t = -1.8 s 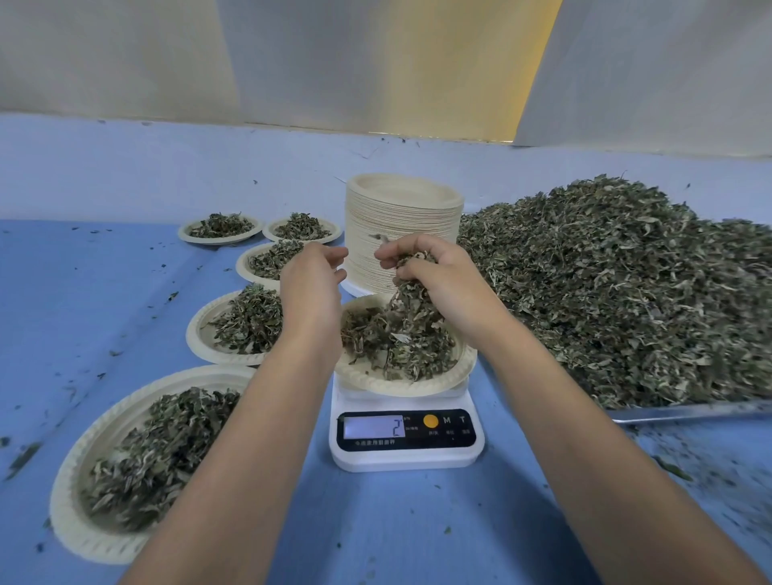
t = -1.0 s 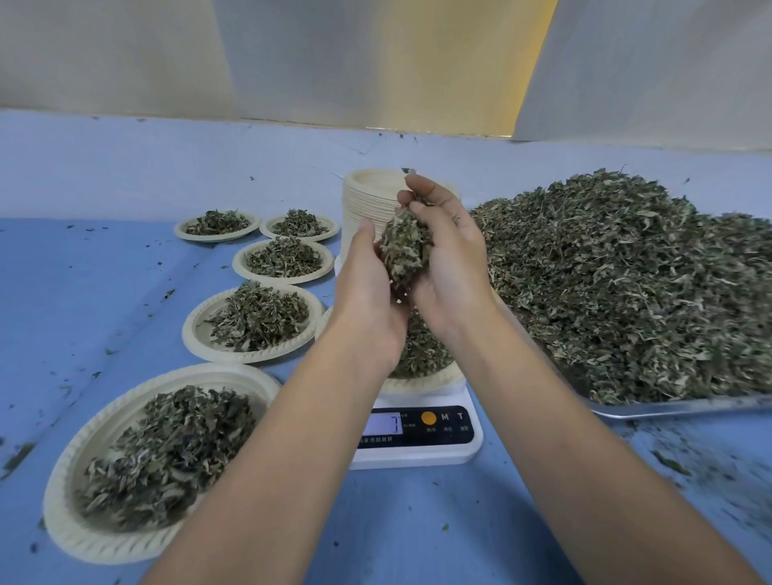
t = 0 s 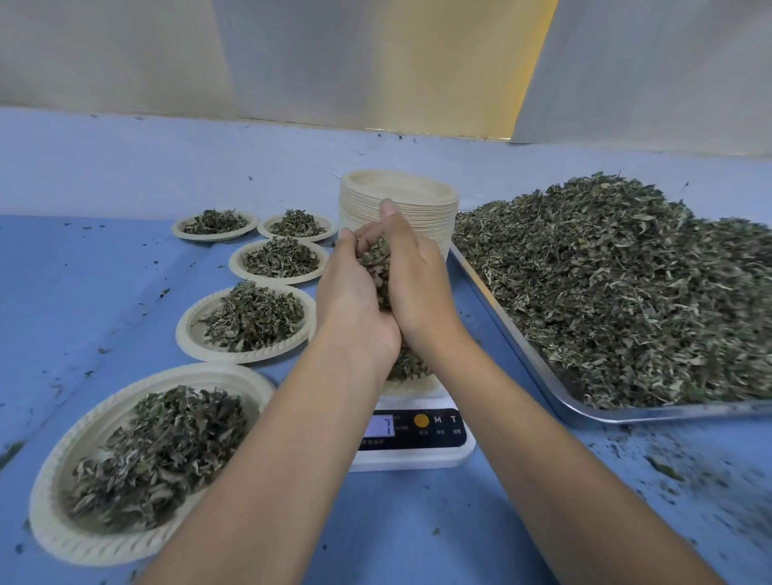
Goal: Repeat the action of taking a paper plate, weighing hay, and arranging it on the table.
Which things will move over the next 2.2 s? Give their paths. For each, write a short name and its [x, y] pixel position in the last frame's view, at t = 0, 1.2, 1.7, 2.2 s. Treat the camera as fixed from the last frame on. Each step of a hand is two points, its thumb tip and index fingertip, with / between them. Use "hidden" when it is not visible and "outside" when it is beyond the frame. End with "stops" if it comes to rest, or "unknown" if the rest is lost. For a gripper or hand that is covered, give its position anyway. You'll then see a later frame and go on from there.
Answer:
handful of hay: [376, 268] [552, 286] hidden hidden
left hand: [350, 231]/[374, 236] [541, 245]/[526, 262] [529, 263]/[558, 259] [290, 262]/[303, 235]
right hand: [378, 203]/[352, 255] [559, 273]/[545, 256] [536, 239]/[518, 237] [452, 277]/[440, 256]

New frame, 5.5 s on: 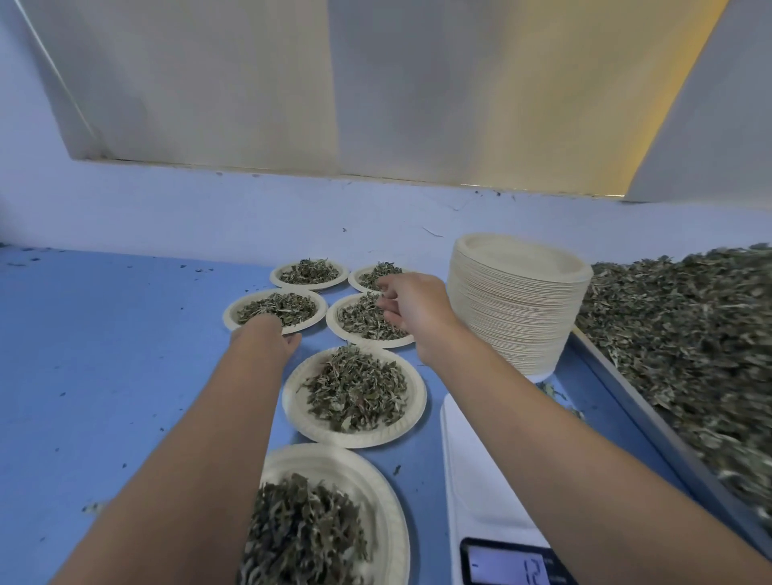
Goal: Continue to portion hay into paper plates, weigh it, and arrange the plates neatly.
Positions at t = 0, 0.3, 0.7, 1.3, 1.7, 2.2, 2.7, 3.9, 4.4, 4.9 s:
paper plate: [521, 258] [521, 258] [521, 258] [529, 251] [512, 266] [542, 395] [532, 444] [534, 453] stops
handful of hay: hidden hidden hidden hidden hidden hidden hidden hidden [682, 363] [514, 414]
left hand: [274, 327]/[275, 319] [383, 302]/[391, 301] [459, 279]/[469, 283] [464, 294]/[477, 293] [433, 267]/[445, 288] [454, 374]/[463, 370] [425, 358]/[440, 400] [580, 375]/[584, 396] [542, 347]/[585, 362] [493, 328]/[536, 340]
right hand: [388, 290]/[376, 291] [485, 233]/[472, 231] [513, 260]/[510, 271] [527, 256]/[503, 248] [503, 322]/[491, 310] [613, 371]/[585, 378] [597, 399]/[643, 433] [701, 455]/[678, 433] [689, 314]/[671, 308] [518, 363]/[490, 362]

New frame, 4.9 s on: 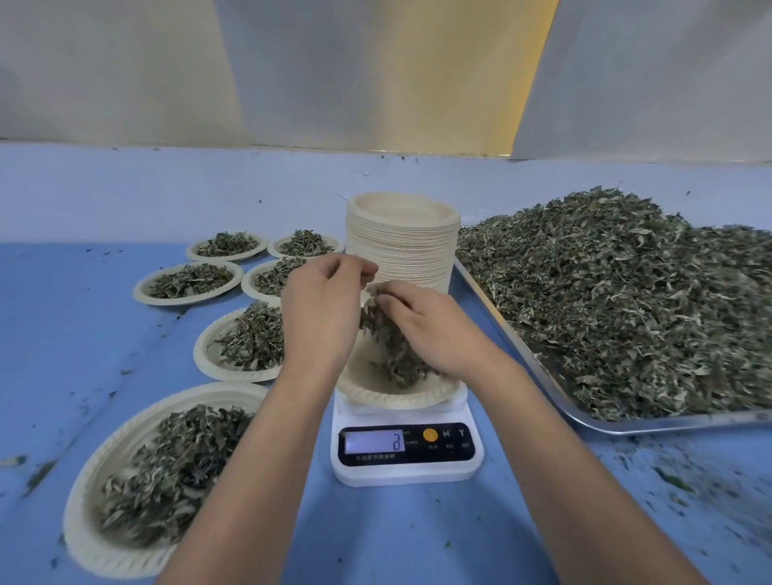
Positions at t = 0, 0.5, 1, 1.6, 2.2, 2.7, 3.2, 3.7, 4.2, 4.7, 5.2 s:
paper plate: [398, 359] [398, 359] [398, 359] [398, 359] [398, 359] [398, 359] [398, 359] [392, 346] [306, 306] [141, 329] [117, 346]
handful of hay: [392, 335] [395, 356] [395, 356] [395, 356] [395, 356] [395, 356] [395, 356] [385, 341] [302, 305] [139, 331] [115, 347]
left hand: [349, 259]/[379, 264] [357, 262]/[388, 269] [423, 257]/[451, 269] [421, 260]/[447, 271] [352, 261]/[381, 269] [335, 266]/[364, 273] [309, 317]/[304, 345] [322, 341]/[328, 353] [253, 331]/[247, 325] [128, 364]/[127, 364] [110, 384]/[108, 379]
right hand: [382, 290]/[365, 294] [440, 271]/[419, 283] [508, 314]/[504, 291] [515, 312]/[496, 310] [441, 260]/[435, 253] [403, 285]/[399, 283] [454, 306]/[446, 317] [446, 325]/[468, 323] [396, 287]/[397, 302] [300, 284]/[308, 294] [306, 294]/[306, 302]

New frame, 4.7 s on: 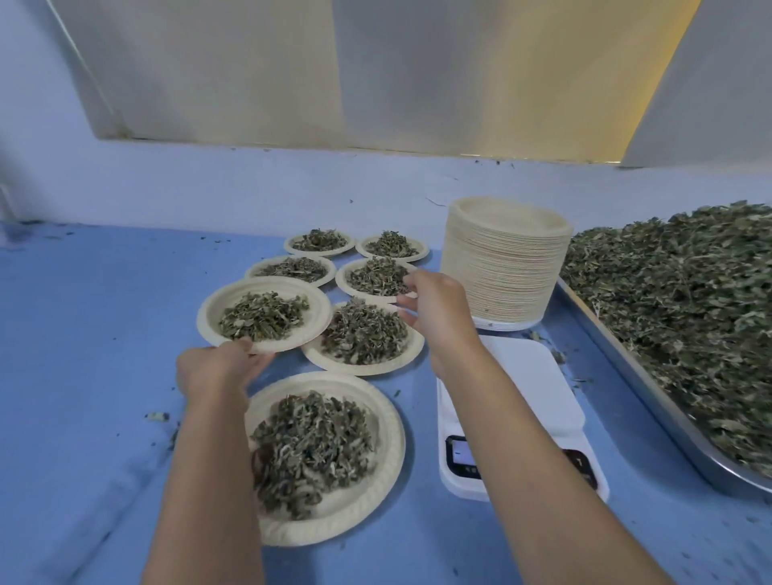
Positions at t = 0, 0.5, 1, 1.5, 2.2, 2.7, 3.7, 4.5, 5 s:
paper plate: [264, 314] [244, 326] stops
paper plate: [510, 218] [510, 218] [510, 218] [510, 218] [512, 216] [497, 177] [505, 346] [508, 375] [508, 375]
handful of hay: [262, 315] [241, 328] stops
left hand: [249, 344]/[248, 344] [234, 360]/[230, 355] [219, 348]/[222, 350] [345, 274]/[360, 277] [405, 270]/[423, 273] [393, 259]/[411, 266] [434, 315]/[441, 331] [434, 291]/[436, 294] [595, 292]/[610, 299]
right hand: [410, 285]/[411, 295] [413, 295]/[408, 303] [416, 291]/[412, 292] [496, 235]/[489, 225] [510, 225]/[495, 224] [505, 215]/[489, 192] [566, 313]/[575, 328] [643, 302]/[635, 288] [664, 344]/[703, 336]

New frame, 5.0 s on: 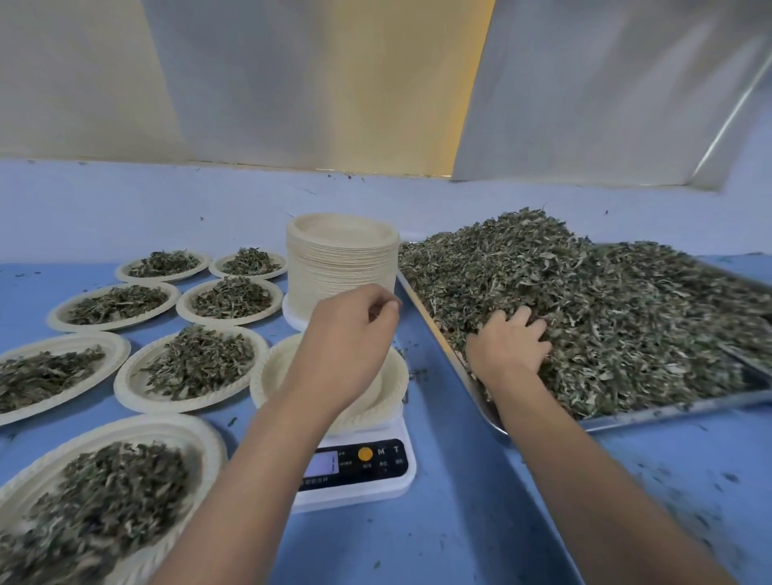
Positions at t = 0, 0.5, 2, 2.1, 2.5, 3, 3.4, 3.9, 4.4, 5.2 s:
handful of hay: hidden hidden [506, 305] [506, 301] [435, 255] [330, 343] [335, 349] [366, 288] [362, 286] [341, 296]
left hand: [388, 296]/[403, 300] [371, 308]/[389, 316] [359, 320]/[374, 333] [357, 318]/[372, 331] [278, 294]/[305, 292] [272, 290]/[298, 285] [265, 292]/[289, 286] [266, 293]/[292, 289] [284, 291]/[302, 287] [270, 282]/[283, 277]
right hand: [475, 330]/[503, 318] [467, 331]/[476, 311] [494, 303]/[495, 289] [494, 298]/[496, 282] [431, 249]/[441, 234] [317, 325]/[309, 316] [345, 325]/[311, 318] [372, 279]/[364, 263] [363, 274]/[359, 260] [334, 295]/[323, 273]

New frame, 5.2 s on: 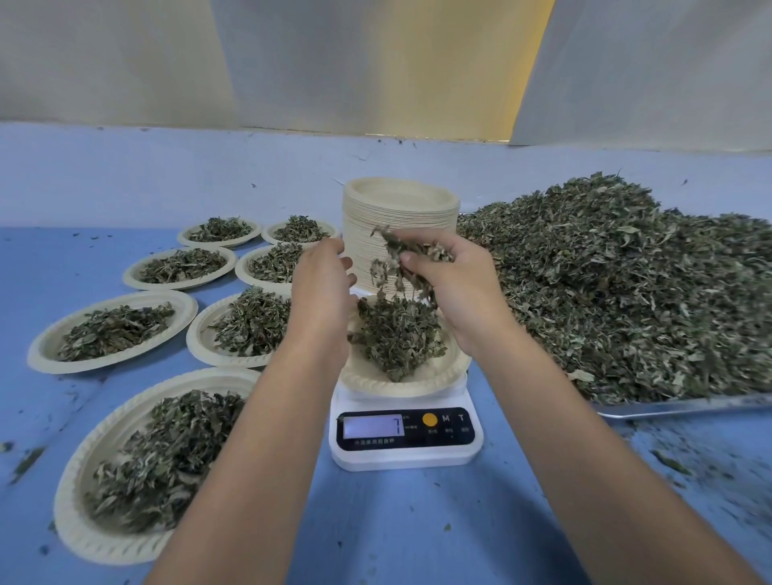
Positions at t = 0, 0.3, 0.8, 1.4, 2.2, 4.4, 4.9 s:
handful of hay: [408, 258] [408, 265] [456, 249] [556, 272] hidden hidden hidden
left hand: [337, 242]/[346, 238] [331, 246]/[347, 245] [338, 239]/[361, 243] [392, 248]/[421, 255] [373, 252]/[401, 249] [163, 215]/[198, 213] [180, 222]/[214, 221]
right hand: [400, 257]/[392, 233] [397, 265]/[390, 241] [445, 240]/[451, 226] [551, 267]/[552, 243] [501, 260]/[502, 242] unknown

